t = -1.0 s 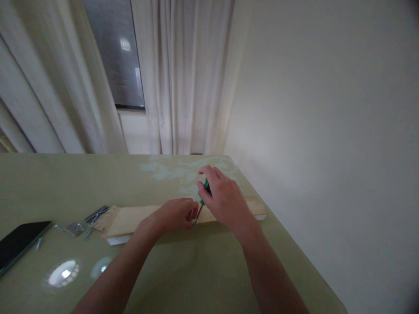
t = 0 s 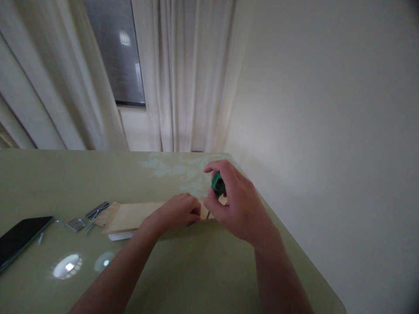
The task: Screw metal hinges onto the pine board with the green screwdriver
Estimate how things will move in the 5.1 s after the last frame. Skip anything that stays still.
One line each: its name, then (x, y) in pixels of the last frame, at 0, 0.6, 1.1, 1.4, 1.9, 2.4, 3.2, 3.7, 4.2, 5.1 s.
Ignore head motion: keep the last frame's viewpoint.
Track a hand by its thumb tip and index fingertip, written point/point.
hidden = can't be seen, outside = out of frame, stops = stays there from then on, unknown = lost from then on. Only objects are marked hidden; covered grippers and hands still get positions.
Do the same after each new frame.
green screwdriver: (217, 189) (230, 268) (192, 239) (191, 240) (190, 242) (190, 247) (184, 253) (189, 256) (192, 262) (185, 237)
small metal hinge: (191, 223) (193, 221) (195, 219) (195, 219) (196, 220) (197, 223) (193, 222) (197, 222) (197, 224) (97, 197)
left hand: (195, 215)/(194, 219) (196, 214)/(194, 215) (201, 213)/(190, 213) (195, 215)/(189, 216) (196, 216)/(189, 216) (196, 216)/(190, 216) (194, 202)/(175, 211) unknown
right hand: (212, 192)/(203, 174) (211, 225)/(210, 225) (190, 217)/(187, 218) unknown

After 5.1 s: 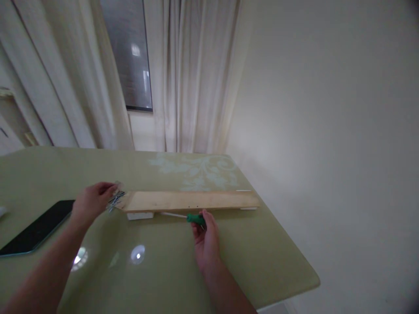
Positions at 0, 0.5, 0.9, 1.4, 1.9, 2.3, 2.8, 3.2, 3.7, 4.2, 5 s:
green screwdriver: (189, 218) (231, 221) (249, 197) (222, 187) (218, 191) (215, 194) (222, 197) (219, 200) (216, 203) (220, 202) (215, 200)
long pine board: (192, 201) (192, 201) (194, 201) (172, 211) (151, 206) (131, 201) stops
small metal hinge: (117, 186) (121, 195) hidden hidden hidden hidden hidden hidden hidden hidden hidden
small white block: (249, 208) (249, 208) (247, 209) (224, 200) (209, 188) (197, 179) stops
left hand: (122, 185)/(118, 189) (118, 190)/(117, 187) (151, 216)/(163, 188) (115, 248)/(124, 215) unknown
right hand: (204, 210)/(203, 215) (228, 220)/(229, 206) (252, 214)/(242, 189) (227, 200)/(219, 188) unknown

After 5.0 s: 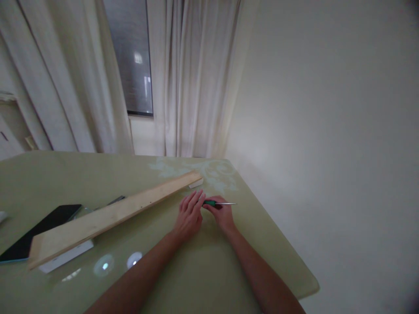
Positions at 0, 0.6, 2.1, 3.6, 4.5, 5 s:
green screwdriver: (215, 204) (210, 201) (212, 204) (211, 205) (218, 193) (191, 174)
long white box: (67, 256) (67, 256) (67, 256) (67, 256) (67, 256) (84, 246)
left hand: (197, 212)/(205, 196) (200, 207)/(200, 199) (200, 207)/(199, 201) (200, 207)/(199, 202) (131, 203)/(126, 192) (87, 246)/(89, 211)
right hand: (204, 204)/(206, 200) (204, 204)/(207, 199) (204, 206)/(207, 202) (204, 205)/(205, 205) (208, 193)/(209, 188) (187, 178)/(187, 174)

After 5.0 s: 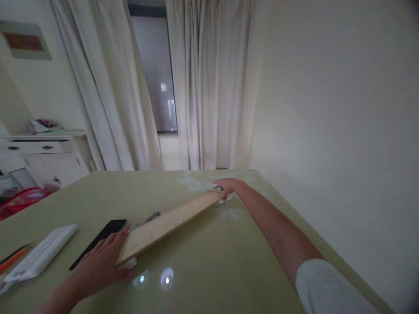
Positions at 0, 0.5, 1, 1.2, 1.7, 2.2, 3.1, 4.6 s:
green screwdriver: (219, 188) (247, 201) (285, 219) (304, 223) (294, 218) (287, 215) (258, 254) (253, 198)
long pine board: (172, 221) (177, 218) (227, 237) (239, 230) (232, 223) (223, 227) stops
small metal hinge: hidden hidden hidden hidden hidden hidden (157, 210) (231, 233)
long white box: (128, 263) (126, 262) (174, 268) (191, 248) (184, 238) (171, 247) (171, 247) hidden
small white block: (225, 200) (254, 217) (295, 241) (313, 245) (304, 240) (300, 243) (299, 239) hidden
left hand: (130, 262)/(131, 226) (127, 265)/(130, 227) (170, 271)/(177, 228) (186, 250)/(195, 221) (180, 241)/(189, 215) (177, 214)/(171, 199) (154, 212)/(153, 212) (231, 231)/(232, 237)

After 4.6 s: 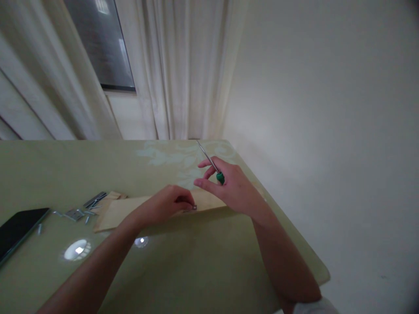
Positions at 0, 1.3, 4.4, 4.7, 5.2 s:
green screwdriver: (217, 172) (220, 173) (231, 173) stops
left hand: (192, 205)/(193, 210) (188, 215)/(190, 214) (105, 181)/(106, 183) (182, 197)/(183, 203) (182, 207)/(187, 213)
right hand: (195, 180)/(199, 168) (196, 178)/(200, 172) (206, 175)/(209, 172) stops

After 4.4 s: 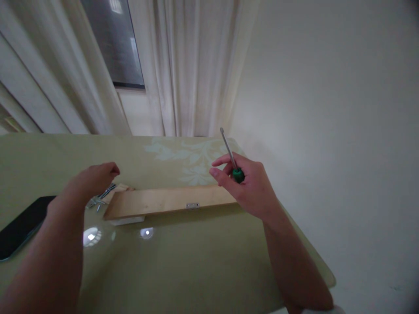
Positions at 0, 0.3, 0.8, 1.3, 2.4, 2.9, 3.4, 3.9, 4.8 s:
green screwdriver: (235, 169) (235, 170) (236, 170) (227, 166) (225, 159) (207, 167) (195, 177) (196, 176) (197, 181)
left hand: (115, 173)/(116, 175) (186, 191)/(187, 197) (186, 201)/(191, 207) unknown
right hand: (210, 170)/(213, 168) (210, 170)/(213, 168) (210, 171)/(213, 168) (216, 168)/(213, 154) (217, 159)/(208, 154) (193, 175)/(195, 187) (186, 185)/(193, 197) (183, 185)/(190, 199) (184, 188)/(182, 165)

